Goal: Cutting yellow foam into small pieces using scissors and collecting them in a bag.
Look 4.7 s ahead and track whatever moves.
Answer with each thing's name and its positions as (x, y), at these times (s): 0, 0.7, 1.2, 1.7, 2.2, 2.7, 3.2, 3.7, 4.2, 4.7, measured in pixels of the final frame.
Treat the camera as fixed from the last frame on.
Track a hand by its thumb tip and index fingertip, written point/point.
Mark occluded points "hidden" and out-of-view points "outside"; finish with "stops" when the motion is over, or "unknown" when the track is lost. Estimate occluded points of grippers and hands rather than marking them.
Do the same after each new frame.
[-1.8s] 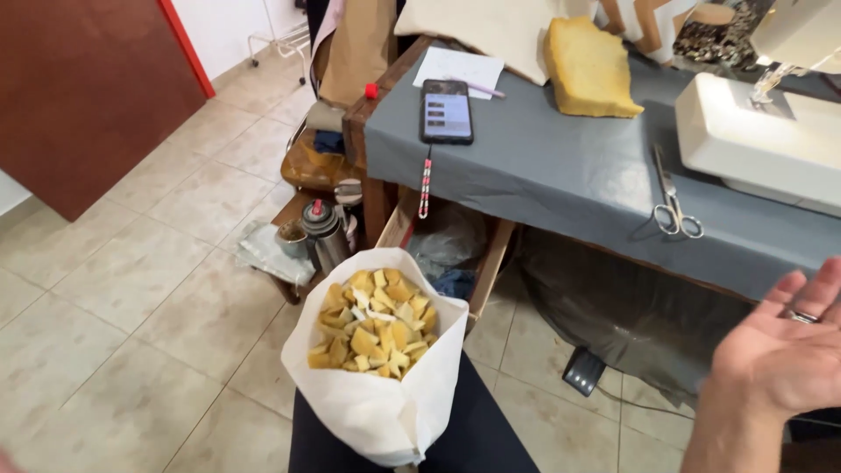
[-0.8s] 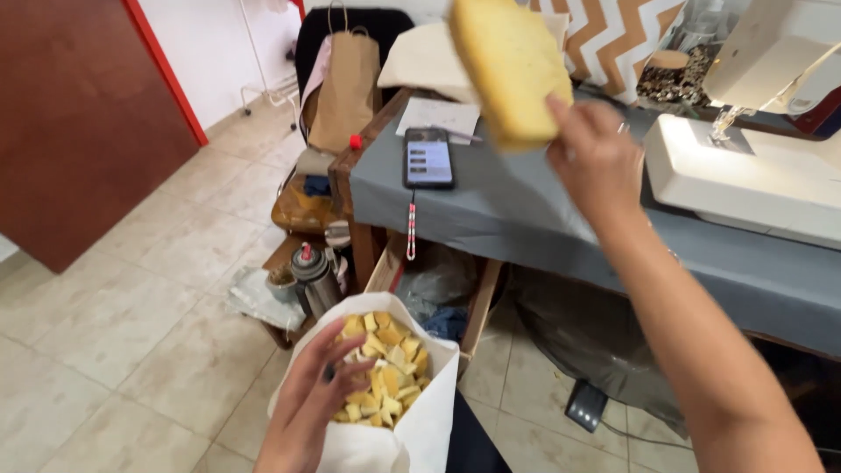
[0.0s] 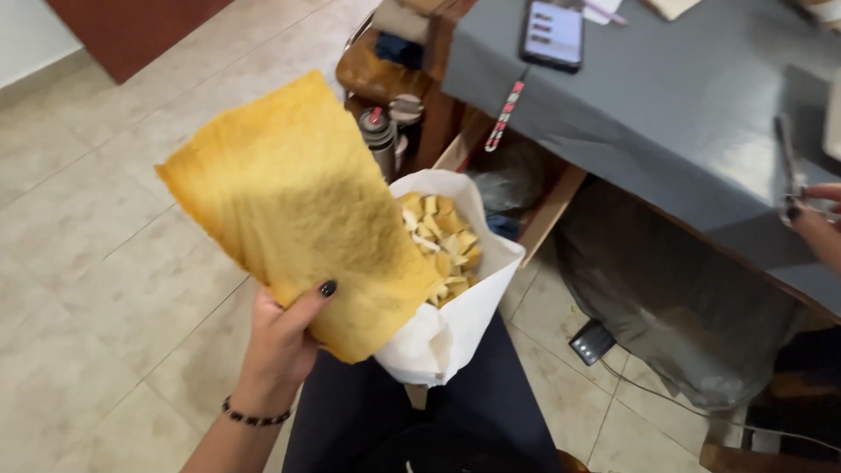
large yellow foam slab: (305, 217) (299, 220) (317, 227) (308, 220) (347, 251) (369, 298) (368, 290) (375, 328) (365, 325) (373, 349)
metal scissors: (788, 177) (536, 320) (450, 368) (444, 354) (443, 335) (451, 339) (442, 324) (441, 318) (443, 305) (431, 290)
left hand: (331, 284)/(312, 246) (324, 290)/(309, 242) (349, 304)/(334, 255) (337, 299)/(323, 250) (368, 323)/(360, 267) (346, 309)/(335, 264) (276, 277)/(226, 203) (363, 278)/(341, 269) (360, 263)/(367, 233) (366, 280)/(362, 204)
right hand: (774, 210)/(784, 195) (547, 362)/(541, 349) (451, 399)/(452, 383) (445, 403)/(470, 384) (437, 384)/(477, 377) (456, 381)/(472, 362) (437, 372)/(477, 360) (442, 354)/(452, 326) (453, 347)/(474, 323) (442, 327)/(475, 314)

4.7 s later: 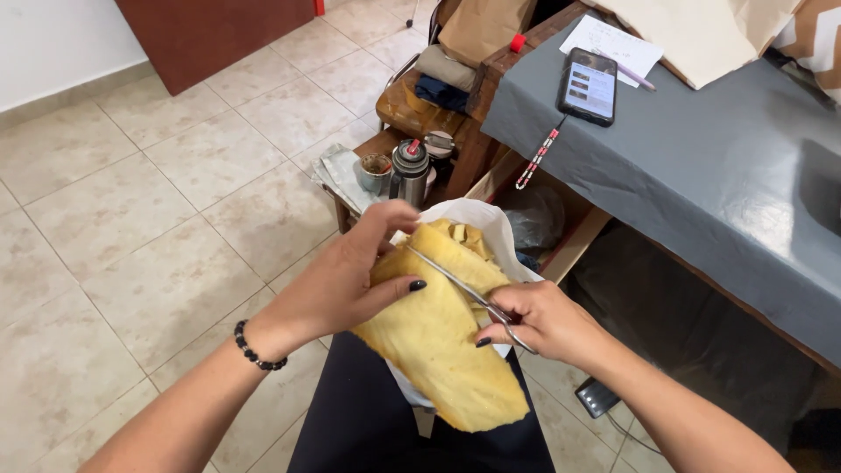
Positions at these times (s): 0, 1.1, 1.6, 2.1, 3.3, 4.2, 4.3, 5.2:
large yellow foam slab: (434, 335) (382, 334) (360, 319) (686, 106) (709, 147) stops
metal scissors: (476, 297) (549, 316) (528, 266) (780, 363) (514, 381) (494, 364) stops
yellow foam strip: hidden (461, 249) (477, 239) (750, 321) (407, 196) (443, 217) (441, 223) (444, 266)
left hand: (422, 279)/(426, 212) (388, 288)/(416, 224) (350, 265)/(404, 182) (563, 95)/(541, 77) (443, 279)/(447, 246) (443, 294)/(439, 260) (445, 298)/(435, 257) (464, 327)/(456, 290)
right hand: (476, 338)/(506, 330) (542, 347)/(541, 328) (525, 288)/(535, 288) (690, 349)/(689, 341) (493, 392)/(498, 373) (477, 400)/(510, 400) (478, 404)/(510, 402) (476, 404)/(490, 399)

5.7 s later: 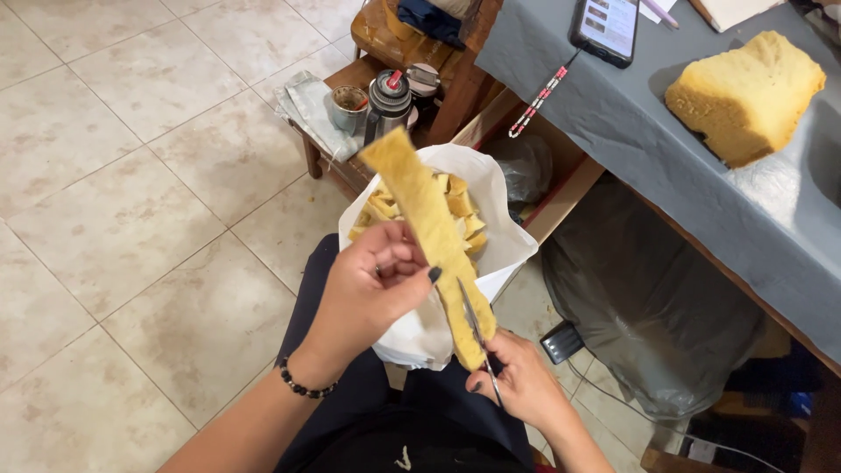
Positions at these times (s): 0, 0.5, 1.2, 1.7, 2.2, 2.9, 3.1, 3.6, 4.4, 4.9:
metal scissors: (478, 336) (476, 334) (481, 341) (477, 326) (475, 333) (470, 321) (467, 322) (462, 314) (468, 284) (541, 295)
yellow foam strip: (436, 243) (432, 255) (450, 273) (443, 267) (445, 280) (449, 299) (444, 299) (444, 298) (431, 283) (388, 258)
left hand: (440, 276)/(434, 246) (438, 289)/(436, 258) (441, 288)/(437, 248) (439, 287)/(432, 239) (425, 273)/(414, 232) (418, 272)/(405, 226) (408, 267)/(403, 232) (411, 276)/(412, 254) (467, 295)/(478, 310) (380, 263)/(401, 227)
right hand: (462, 378)/(478, 364) (457, 377)/(485, 362) (464, 381)/(468, 347) (459, 369)/(483, 357) (459, 374)/(486, 360) (448, 366)/(492, 353) (450, 367)/(485, 352) (450, 362)/(476, 342) (488, 345)/(474, 357) (542, 343)/(513, 344)

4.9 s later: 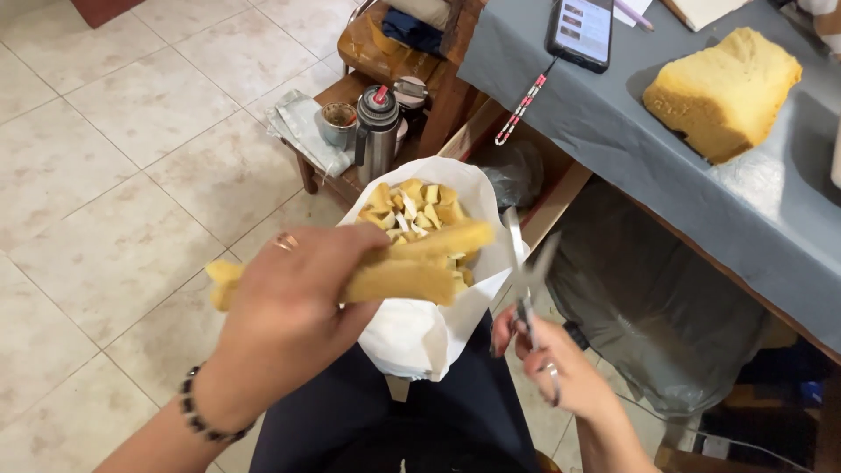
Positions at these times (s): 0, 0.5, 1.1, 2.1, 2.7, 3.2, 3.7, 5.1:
metal scissors: (527, 300) (473, 321) (473, 308) (464, 318) (458, 318) (468, 300) (468, 299) (458, 300)
yellow foam strip: (368, 273) (370, 295) (353, 293) (358, 283) (377, 277) (345, 316) (329, 315) (372, 279)
left hand: (361, 279)/(379, 243) (407, 278)/(418, 272) (353, 284)/(371, 277) (391, 271)/(380, 277) (411, 264)/(398, 270) (380, 323)/(362, 317) (353, 317)/(348, 305) (384, 291)/(374, 281)
right hand: (529, 348)/(503, 350) (466, 353)/(473, 364) (471, 340)/(477, 352) (458, 344)/(463, 355) (448, 346)/(460, 351) (461, 323)/(471, 350) (463, 325)/(478, 356) (450, 331)/(462, 351)

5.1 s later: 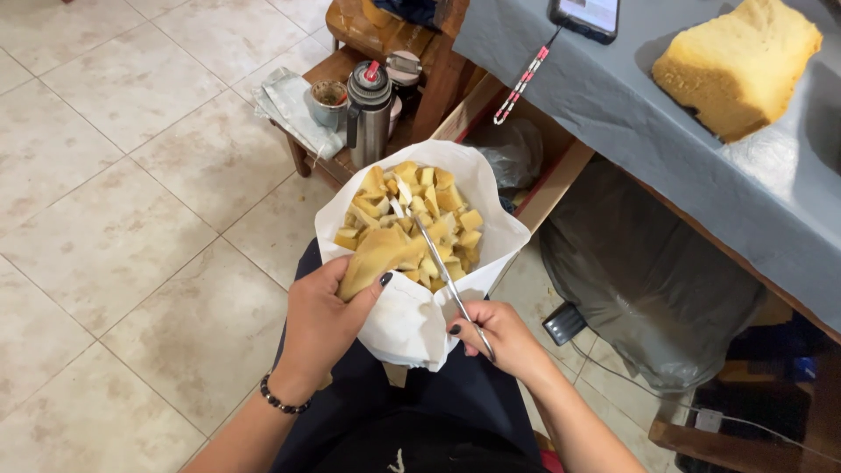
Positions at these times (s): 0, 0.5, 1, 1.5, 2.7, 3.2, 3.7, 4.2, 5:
metal scissors: (453, 289) (452, 304) (458, 308) (465, 291) (469, 290) (477, 283) (465, 281) (463, 290) (472, 296)
yellow foam strip: (363, 269) (389, 261) (392, 266) (392, 254) (412, 270) (336, 250) (347, 248) (371, 276) (376, 261)
left hand: (375, 281)/(366, 271) (394, 272)/(384, 284) (428, 260)/(410, 277) (429, 240)/(413, 253) (416, 295)/(419, 256) (359, 256)/(364, 234) (372, 251)/(379, 239) (393, 282)/(390, 259) (381, 275)/(382, 248)
right hand: (445, 321)/(458, 341) (439, 327)/(452, 343) (465, 334)/(458, 357) (475, 312)/(470, 346) (457, 318)/(465, 329) (472, 312)/(479, 332) (457, 314)/(474, 324) (462, 317)/(461, 334) (474, 320)/(478, 341)

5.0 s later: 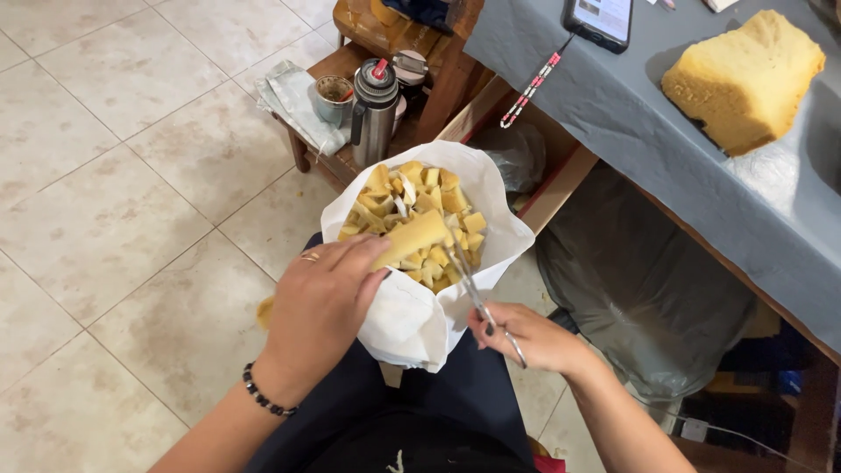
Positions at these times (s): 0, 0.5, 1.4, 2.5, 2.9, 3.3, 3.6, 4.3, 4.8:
metal scissors: (474, 296) (471, 281) (462, 282) (462, 294) (462, 281) (457, 297) (461, 284) (463, 280) (457, 287)
yellow foam strip: (381, 256) (394, 255) (399, 252) (424, 255) (412, 250) (418, 251) (411, 251) (418, 257) (424, 251)
left hand: (385, 270)/(388, 244) (374, 277)/(381, 249) (373, 270)/(386, 255) (405, 267)/(420, 258) (391, 269)/(402, 252) (410, 262)/(421, 246) (398, 265)/(400, 246) (400, 274)/(410, 250) (412, 263)/(429, 252)
right hand: (477, 319)/(479, 341) (465, 308)/(479, 331) (458, 316)/(475, 336) (464, 326)/(464, 344) (459, 319)/(474, 337) (453, 325)/(459, 340) (456, 316)/(470, 335) (458, 313)/(472, 333) (449, 318)/(460, 335)

